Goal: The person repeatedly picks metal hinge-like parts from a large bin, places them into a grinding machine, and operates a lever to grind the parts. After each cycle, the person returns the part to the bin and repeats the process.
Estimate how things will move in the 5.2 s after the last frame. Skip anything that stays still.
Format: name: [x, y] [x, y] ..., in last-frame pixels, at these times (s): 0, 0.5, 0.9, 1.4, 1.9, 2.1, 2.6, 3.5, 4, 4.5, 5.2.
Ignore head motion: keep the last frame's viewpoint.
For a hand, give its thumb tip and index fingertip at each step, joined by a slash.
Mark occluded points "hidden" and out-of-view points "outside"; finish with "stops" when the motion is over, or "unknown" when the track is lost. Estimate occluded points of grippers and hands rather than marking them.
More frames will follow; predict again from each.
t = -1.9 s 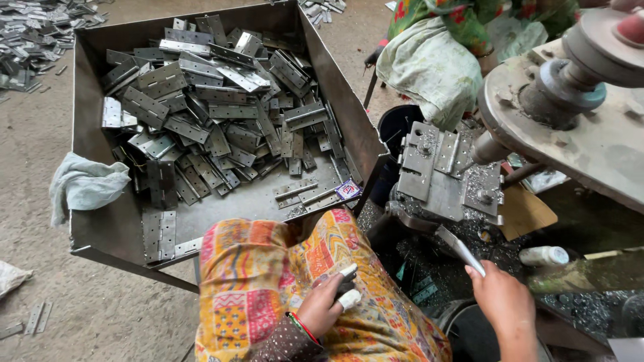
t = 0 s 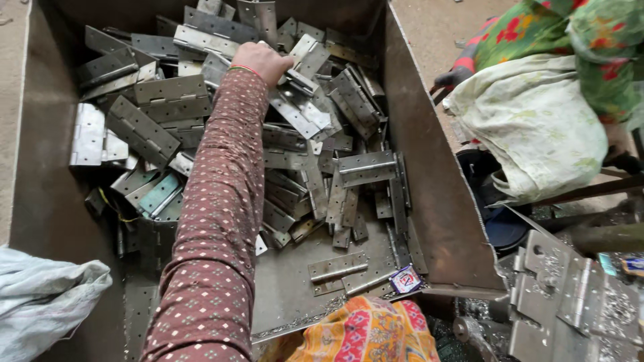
steel hinge: [582, 294] [582, 294] [582, 294] [582, 294] [582, 294] [582, 294] [582, 294] [601, 265] hidden hidden hidden
steel hinge: hidden hidden hidden [373, 225] outside outside outside [588, 339] [580, 330] [588, 300] [588, 287]
left hand: [280, 64]/[283, 64] [273, 113]/[273, 116] [296, 183]/[293, 185] [347, 238]/[351, 223] outside outside outside outside/[563, 349] outside/[548, 347] [563, 341]/[551, 325] [568, 325]/[551, 316]

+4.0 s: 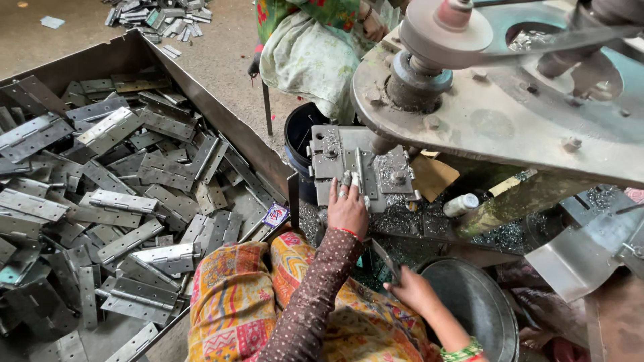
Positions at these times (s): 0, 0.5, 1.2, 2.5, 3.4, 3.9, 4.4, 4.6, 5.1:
metal machine lever: [386, 260] [387, 258] [386, 252] [396, 250] [393, 248] [385, 259] [384, 259] [388, 253] [389, 261]
steel hinge: [359, 174] [361, 156] [355, 148] [349, 180] [362, 174] [361, 170] [360, 157] [361, 158] [359, 143]
left hand: [359, 202]/[355, 196] [361, 187]/[357, 184] [357, 176]/[354, 179] [355, 200]/[336, 172] [363, 201]/[357, 187] [360, 198]/[356, 189] [361, 189]/[358, 181] [360, 193]/[359, 186] [360, 188]/[359, 181]
right hand: [386, 281]/[401, 272] [384, 280]/[397, 275] [393, 269]/[402, 267] [417, 239]/[423, 235] [394, 270]/[408, 261] [387, 277]/[400, 271] [387, 276]/[399, 275] [388, 272]/[403, 267] [388, 280]/[402, 278]

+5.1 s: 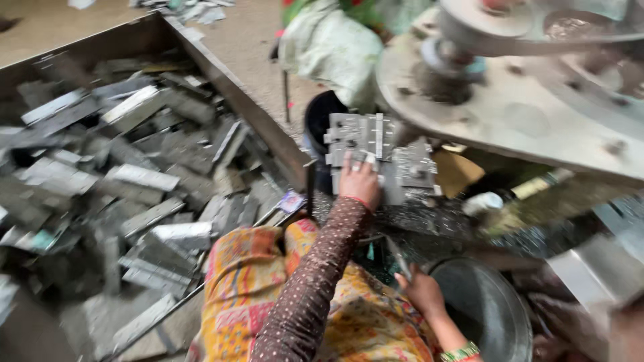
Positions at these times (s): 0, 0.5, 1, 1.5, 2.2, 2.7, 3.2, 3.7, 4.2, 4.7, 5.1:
metal machine lever: [399, 258] [408, 245] [410, 250] [400, 245] [398, 253] [399, 247] [399, 254] [393, 261] [395, 259] [392, 265] [403, 249]
steel hinge: hidden hidden [137, 268] [336, 180] [378, 179] [376, 179] [377, 182] [373, 169] [375, 154] [373, 145] [377, 176]
left hand: [376, 182]/[375, 176] [164, 247]/[148, 237] [159, 269]/[117, 275] [325, 188]/[314, 166] [382, 204]/[374, 188] [379, 205]/[370, 193] [375, 204]/[371, 191] [374, 194]/[368, 184] [374, 189]/[370, 184] [368, 177]/[367, 180] [379, 213]/[376, 207]
right hand: [397, 277]/[410, 276] [423, 250]/[434, 243] [422, 256]/[432, 246] [414, 255]/[421, 245] [401, 270]/[413, 264] [400, 271]/[412, 264] [402, 277]/[414, 267] [395, 279]/[409, 275] [395, 281]/[408, 278] [392, 281]/[404, 279] [417, 245]/[428, 237]

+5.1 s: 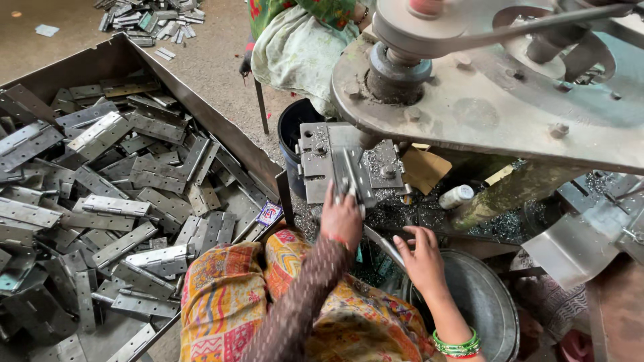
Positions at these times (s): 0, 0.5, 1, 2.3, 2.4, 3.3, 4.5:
metal machine lever: [384, 246] [396, 256] [387, 247] [381, 247] [379, 257] [383, 253] [391, 240]
steel hinge: [352, 177] [371, 219] [335, 180] [350, 170] [350, 166] [353, 156] [355, 142]
left hand: [357, 213]/[355, 208] [355, 213]/[356, 204] [345, 187]/[340, 176] [352, 194]/[347, 182] [352, 189]/[347, 175] [353, 195]/[349, 190] [162, 301]/[129, 306]
right hand: [397, 241]/[407, 232] [407, 236]/[418, 227] [405, 238]/[415, 229] [384, 270]/[398, 265] [382, 273]/[395, 268] [384, 273]/[400, 267] [405, 241]/[417, 238]

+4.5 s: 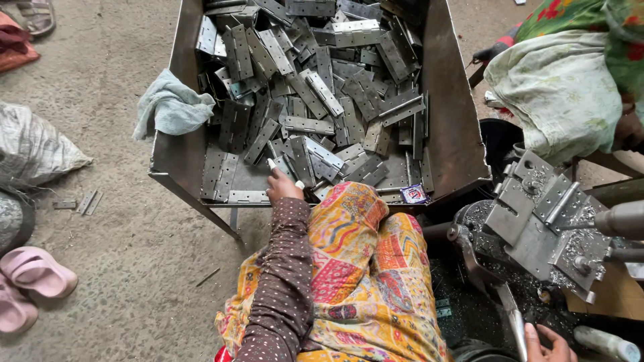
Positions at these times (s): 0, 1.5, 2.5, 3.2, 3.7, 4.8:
metal machine lever: [509, 305] [520, 311] [487, 312] [483, 313] [489, 312] [530, 324]
steel hinge: [285, 169] [545, 227] [570, 234] [564, 226] [581, 209] [593, 266]
left hand: [293, 184]/[274, 170] [508, 227]/[505, 201] [526, 257]/[527, 239] [523, 246]/[520, 238] [526, 241]/[524, 234] [532, 281]/[540, 274]
right hand: [527, 318]/[540, 327] [525, 325]/[539, 323] [472, 326]/[492, 329] [472, 329]/[487, 335] [474, 329]/[487, 339] [563, 331]/[570, 329]

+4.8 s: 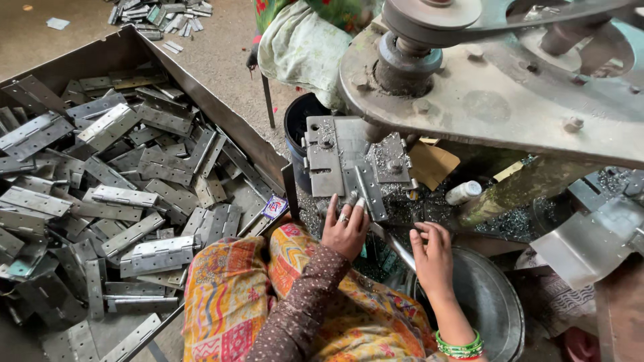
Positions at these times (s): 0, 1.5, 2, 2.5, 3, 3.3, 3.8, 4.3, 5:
metal machine lever: [395, 246] [388, 245] [385, 250] [384, 253] [384, 253] [387, 244] [398, 246] stops
steel hinge: [364, 193] [358, 178] [356, 180] [355, 164] [356, 150] [351, 143] [362, 146] stops
left hand: [364, 222]/[365, 213] [369, 196]/[353, 179] [354, 205]/[351, 194] [354, 196]/[351, 190] [354, 187]/[352, 180] [351, 177]/[351, 174] [336, 210]/[334, 195] [131, 305]/[96, 317] [178, 273]/[181, 257]
right hand: [412, 234]/[417, 228] [399, 247]/[410, 240] [387, 270]/[402, 268] [386, 272]/[400, 267] [384, 274]/[396, 271] [387, 267]/[404, 262] [402, 264]/[416, 265] [416, 243]/[425, 244] [416, 247]/[426, 245]

